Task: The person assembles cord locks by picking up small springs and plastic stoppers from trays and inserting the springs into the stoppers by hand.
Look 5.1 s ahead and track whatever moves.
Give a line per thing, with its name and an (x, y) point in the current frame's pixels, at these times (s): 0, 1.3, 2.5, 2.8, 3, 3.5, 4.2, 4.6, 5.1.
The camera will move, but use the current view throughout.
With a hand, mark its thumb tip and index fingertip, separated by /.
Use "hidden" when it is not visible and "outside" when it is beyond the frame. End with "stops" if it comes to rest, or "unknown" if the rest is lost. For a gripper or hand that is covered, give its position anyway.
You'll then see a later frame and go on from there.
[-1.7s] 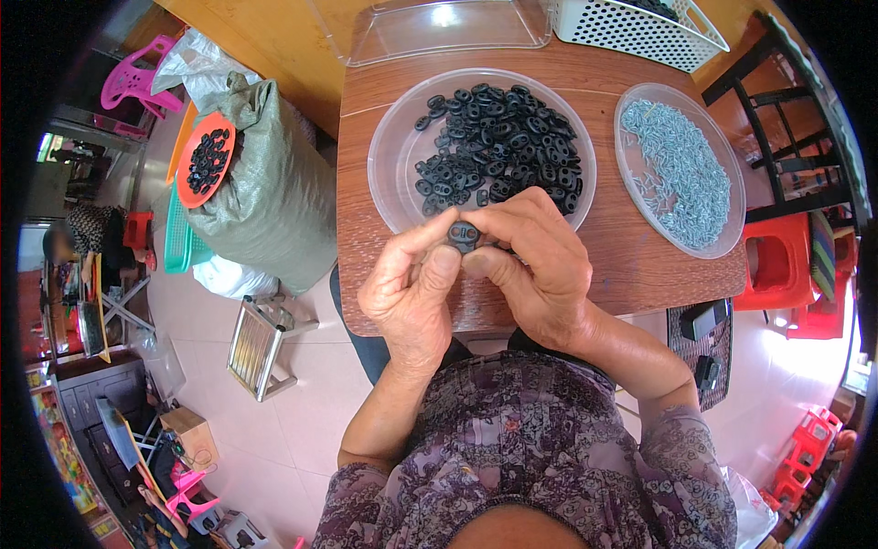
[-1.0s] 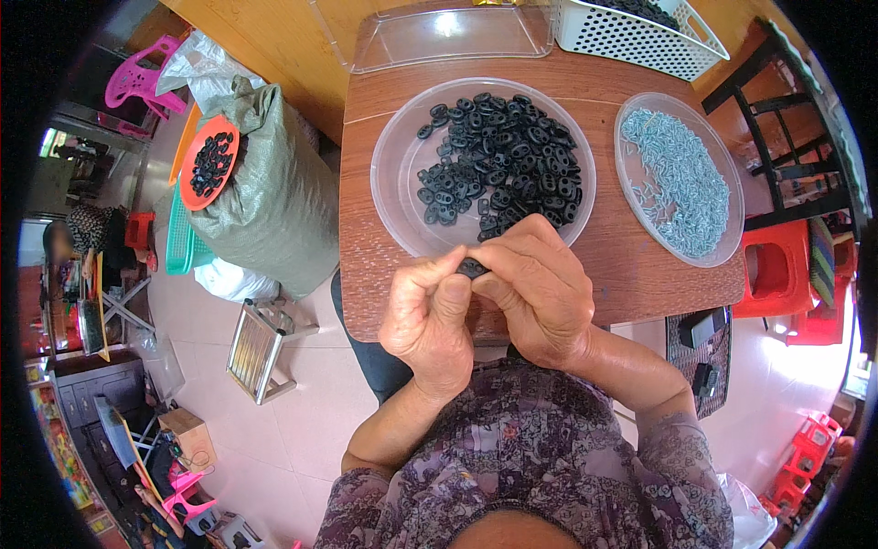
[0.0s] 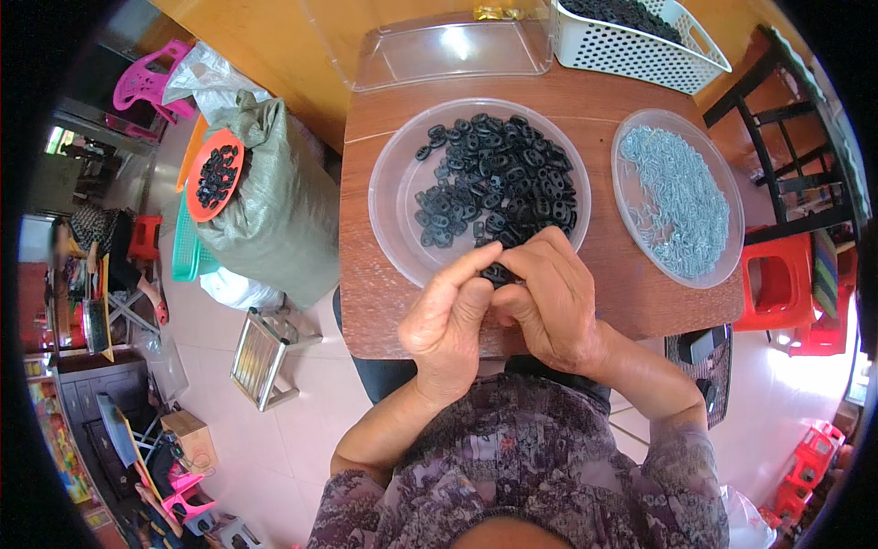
left hand: (486, 285)/(489, 248) (403, 193)/(417, 175) (452, 248)/(446, 241) (455, 247)/(454, 240) (452, 235)/(461, 243) (474, 260)/(471, 238) (465, 261)/(464, 250) (456, 249)/(461, 232) (447, 251)/(455, 244)
right hand: (497, 291)/(505, 259) (650, 24)/(651, 16) (628, 180)/(629, 173) (627, 179)/(632, 180) (623, 182)/(630, 183) (494, 255)/(500, 256) (483, 254)/(480, 258) (478, 261)/(485, 262) (478, 261)/(480, 257)

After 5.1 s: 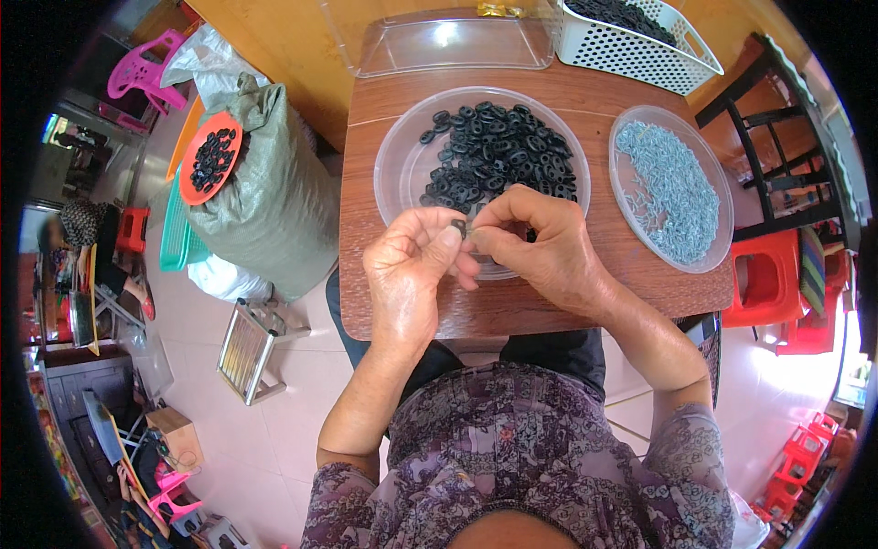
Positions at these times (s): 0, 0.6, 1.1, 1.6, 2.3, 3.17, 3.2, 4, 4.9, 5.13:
black plastic stopper insert: (458, 228) (462, 233) (462, 241) (452, 241) (408, 231) (400, 205) (400, 202) (404, 204) (418, 212) (435, 224)
black oval stopper shell: hidden hidden hidden hidden hidden (442, 204) (440, 207) (439, 215) (458, 224) (465, 216)
left hand: (455, 227)/(462, 220) (459, 233)/(464, 223) (459, 247)/(464, 236) (450, 246)/(454, 238) (402, 231)/(406, 223) (396, 205)/(398, 197) (395, 203)/(397, 195) (399, 206)/(401, 198) (416, 215)/(413, 198) (428, 221)/(427, 205)
right hand: (485, 238)/(486, 234) (484, 240)/(483, 236) (482, 247)/(485, 246) (463, 246)/(471, 241) (454, 184)/(448, 172) (451, 199)/(444, 193) (450, 205)/(442, 198) (453, 211)/(442, 214) (468, 235)/(454, 211) (478, 224)/(465, 206)

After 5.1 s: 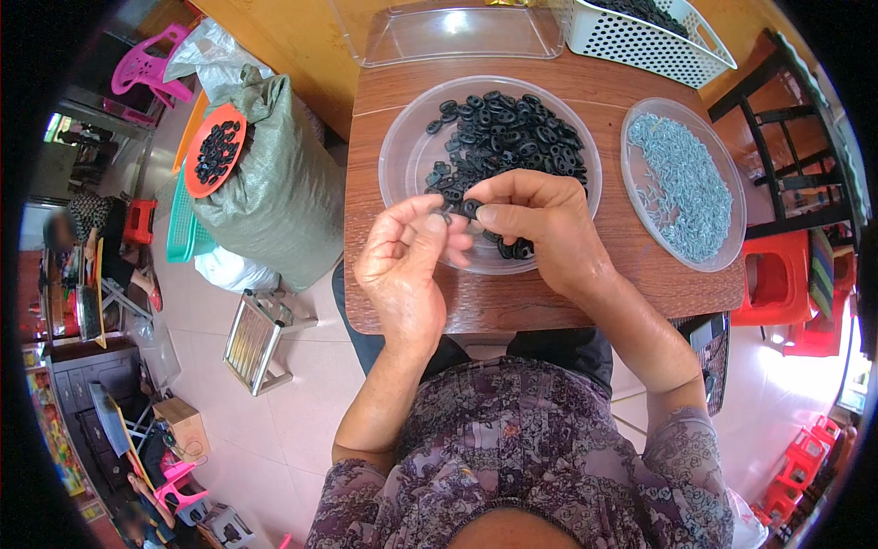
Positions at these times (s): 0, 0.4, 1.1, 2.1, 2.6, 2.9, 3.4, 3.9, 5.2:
black plastic stopper insert: (440, 217) (456, 219) (455, 224) (455, 228) (460, 233) (462, 234) (460, 240) (458, 251) hidden
black oval stopper shell: (472, 209) (468, 203) (462, 209) (458, 214) (463, 219) (468, 220) (464, 229) (462, 241) (483, 240)
left hand: (434, 213)/(433, 197) (451, 224)/(445, 209) (449, 228)/(436, 206) (448, 228)/(435, 200) (448, 226)/(443, 196) (456, 233)/(450, 196) (454, 243)/(442, 210) (450, 259)/(433, 221) (471, 256)/(466, 227)
right hand: (485, 217)/(472, 198) (488, 203)/(473, 196) (479, 206)/(469, 202) (477, 216)/(470, 210) (481, 245)/(475, 212) (483, 246)/(479, 211) (476, 249)/(475, 215) (470, 260)/(473, 222) (490, 254)/(492, 227)

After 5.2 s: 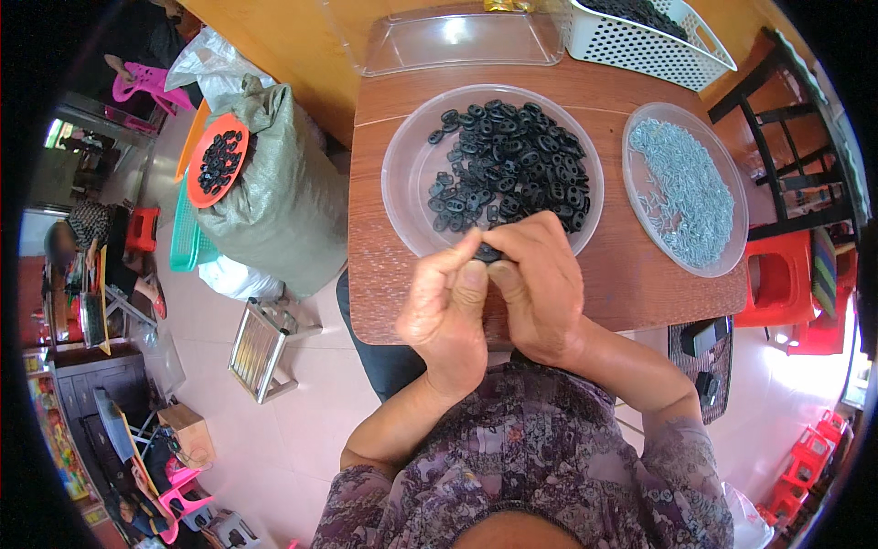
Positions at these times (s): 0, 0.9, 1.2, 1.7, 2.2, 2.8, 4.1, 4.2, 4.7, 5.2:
left hand: (475, 268)/(469, 239) (433, 185)/(438, 174) (438, 187)/(441, 173) (426, 198)/(442, 170) (456, 225)/(460, 215) (463, 213)/(462, 202) (487, 228)/(490, 219) (483, 228)/(482, 215) (475, 225)/(474, 187) (481, 217)/(478, 197)
right hand: (494, 266)/(495, 240) (662, 2)/(661, 3) (666, 48)/(664, 44) (627, 153)/(634, 154) (627, 158)/(630, 152) (635, 157)/(641, 155) (510, 231)/(501, 224) (510, 235)/(505, 226) (510, 227)/(506, 217) (505, 234)/(503, 223)

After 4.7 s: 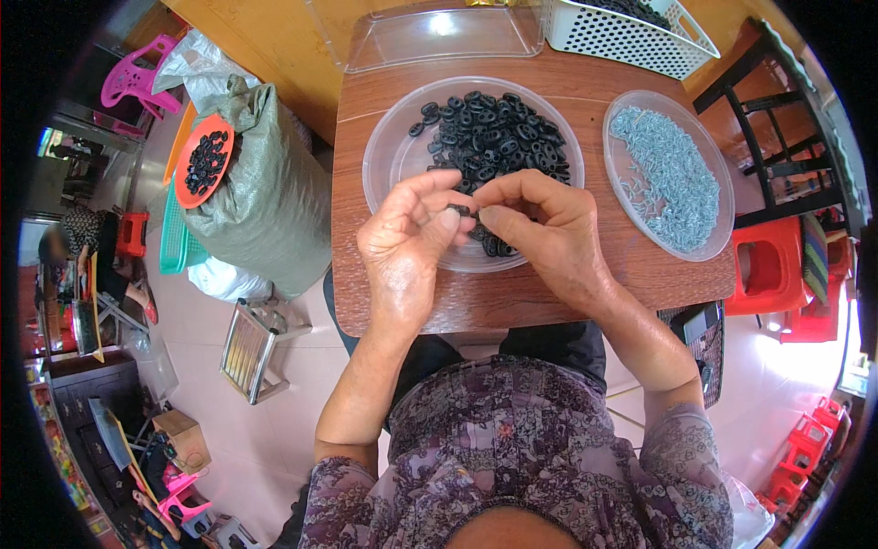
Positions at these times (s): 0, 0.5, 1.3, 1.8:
left hand: (455, 212)/(452, 176) (460, 205)/(457, 185) (462, 221)/(459, 195) (457, 227)/(456, 201)

